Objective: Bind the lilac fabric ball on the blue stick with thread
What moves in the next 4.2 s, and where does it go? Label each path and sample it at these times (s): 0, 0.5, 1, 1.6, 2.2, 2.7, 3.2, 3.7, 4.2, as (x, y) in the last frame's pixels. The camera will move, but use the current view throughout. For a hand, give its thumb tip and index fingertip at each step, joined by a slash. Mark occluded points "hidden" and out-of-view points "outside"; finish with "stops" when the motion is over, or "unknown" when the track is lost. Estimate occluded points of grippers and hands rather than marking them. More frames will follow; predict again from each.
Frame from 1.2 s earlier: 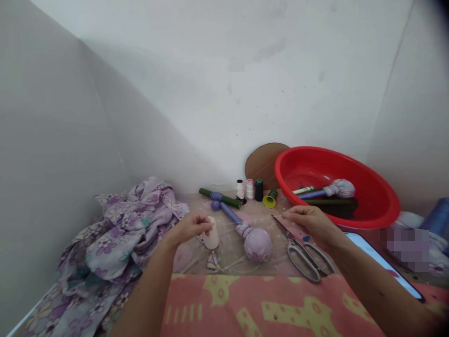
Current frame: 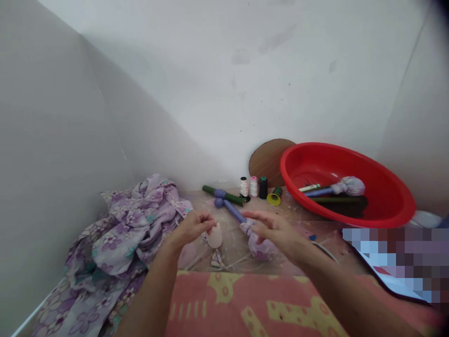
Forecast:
large cream thread spool: (215, 234) (215, 234) (212, 230) (212, 220) (203, 219) (210, 222) stops
left hand: (216, 222)/(212, 231) (211, 212)/(213, 220) (216, 231)/(210, 208) (218, 222)/(211, 210) (213, 217)/(200, 214) (208, 216)/(202, 207) (234, 229)/(237, 227) (230, 249)/(231, 249) (226, 262)/(225, 267)
right hand: (251, 228)/(243, 216) (230, 223)/(233, 229) (229, 209)/(229, 215) (232, 197)/(231, 202) (231, 179)/(233, 184) (240, 184)/(241, 190) (249, 231)/(248, 243) (249, 277)/(263, 296) (248, 307)/(251, 328)

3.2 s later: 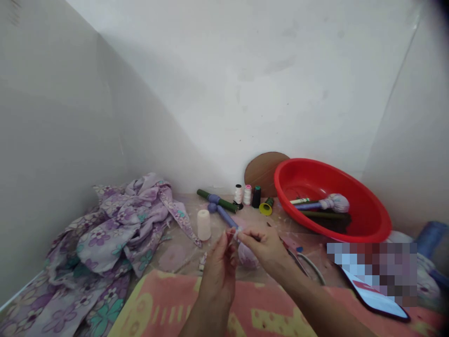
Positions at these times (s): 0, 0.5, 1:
left hand: (227, 233)/(230, 231) (221, 252)/(222, 253) (216, 265)/(214, 270)
right hand: (241, 235)/(239, 247) (237, 280)/(249, 300) (233, 311)/(235, 334)

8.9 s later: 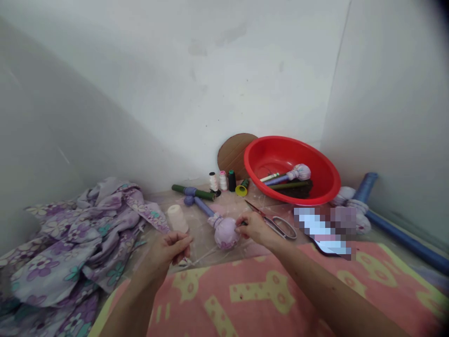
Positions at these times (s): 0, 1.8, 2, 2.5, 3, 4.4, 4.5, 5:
lilac fabric ball on blue stick: (217, 222) (217, 222) (217, 222) (217, 222) (217, 222) (230, 250) (230, 250) (228, 252)
needle with white thread: (213, 234) (295, 191) (298, 189) (287, 209) hidden hidden (280, 211) hidden
left hand: (194, 237)/(188, 250) (175, 244)/(175, 233) (264, 260)/(274, 267) (230, 264)/(222, 288) (204, 227)/(216, 210) (222, 248)/(227, 268) (221, 250)/(227, 268) (223, 257)/(226, 267)
right hand: (238, 231)/(235, 227) (312, 152)/(318, 155) (319, 137)/(327, 140) (330, 151)/(335, 152) (398, 143)/(372, 151) (246, 263)/(232, 257) (244, 266)/(230, 258) (240, 265)/(229, 263)

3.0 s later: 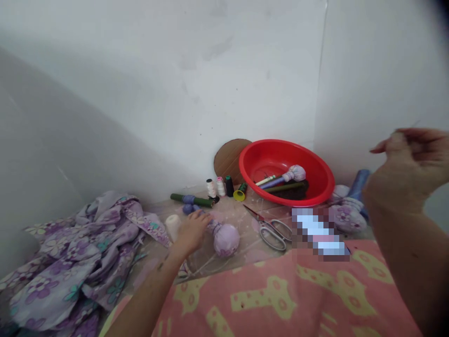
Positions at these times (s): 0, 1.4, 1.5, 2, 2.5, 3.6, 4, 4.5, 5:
lilac fabric ball on blue stick: (215, 228) (228, 257) (228, 257) (227, 260) (228, 261) (227, 259) (223, 258) (223, 261) (215, 266)
left hand: (203, 235)/(214, 218) (220, 256)/(227, 276) (219, 258)/(226, 276) (222, 265)/(225, 275) (224, 266)/(227, 277) (226, 270)/(230, 272) (219, 272)/(219, 260) (219, 272)/(220, 262) (209, 276)/(214, 275)
right hand: (372, 145)/(352, 153) (244, 270)/(230, 265) (243, 273)/(228, 266) (239, 273)/(227, 271) (238, 271)/(232, 273) (232, 271)/(232, 272) (230, 267)/(225, 268) (226, 229)/(225, 236) (257, 179)/(256, 178)

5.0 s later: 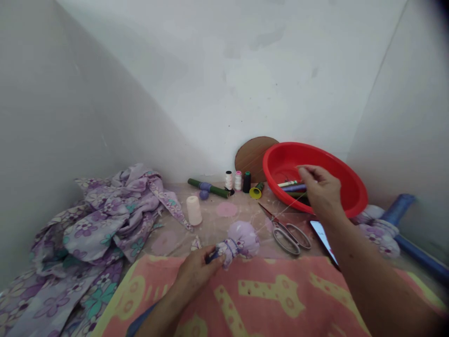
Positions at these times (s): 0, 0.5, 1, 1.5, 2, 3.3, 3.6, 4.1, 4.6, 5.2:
lilac fabric ball on blue stick: (229, 249) (230, 248) (232, 248) (225, 248) (227, 246) (234, 252) (235, 253) (235, 253) (234, 252) (224, 239)
needle with white thread: hidden hidden (255, 206) (267, 204) hidden (247, 209) (248, 207) (249, 208) (250, 206) hidden
left hand: (225, 255)/(227, 256) (229, 251)/(230, 259) (230, 249)/(230, 258) (219, 249)/(219, 260) (224, 247)/(223, 259) (226, 250)/(227, 263) (227, 252)/(229, 265) (228, 254)/(230, 265) (227, 253)/(229, 265) (219, 239)/(219, 251)
right hand: (290, 176)/(287, 175) (237, 248)/(241, 250) (267, 188)/(267, 193) (290, 179)/(290, 177) (234, 241)/(235, 241) (257, 187)/(257, 192) (258, 185)/(258, 189) (260, 183)/(261, 188) (262, 181)/(263, 186) (324, 227)/(312, 220)

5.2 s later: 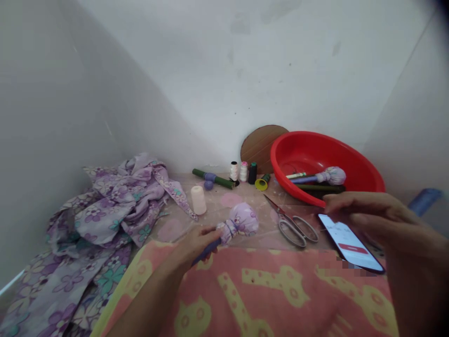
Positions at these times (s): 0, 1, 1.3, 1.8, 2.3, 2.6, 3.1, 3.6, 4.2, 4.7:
left hand: (223, 230)/(223, 241) (224, 227)/(225, 237) (224, 228)/(224, 238) (226, 230)/(227, 241) (229, 228)/(229, 239) (230, 230)/(230, 238) (223, 231)/(223, 230) (221, 229)/(221, 230) (227, 236)/(223, 228) (229, 241)/(223, 232)
right hand: (340, 221)/(326, 214) (240, 242)/(230, 237) (240, 241)/(231, 238) (238, 239)/(236, 245) (239, 236)/(237, 242) (238, 235)/(238, 239) (242, 244)/(236, 239) (238, 234)/(234, 236) (236, 231)/(234, 229) (242, 186)/(238, 195)

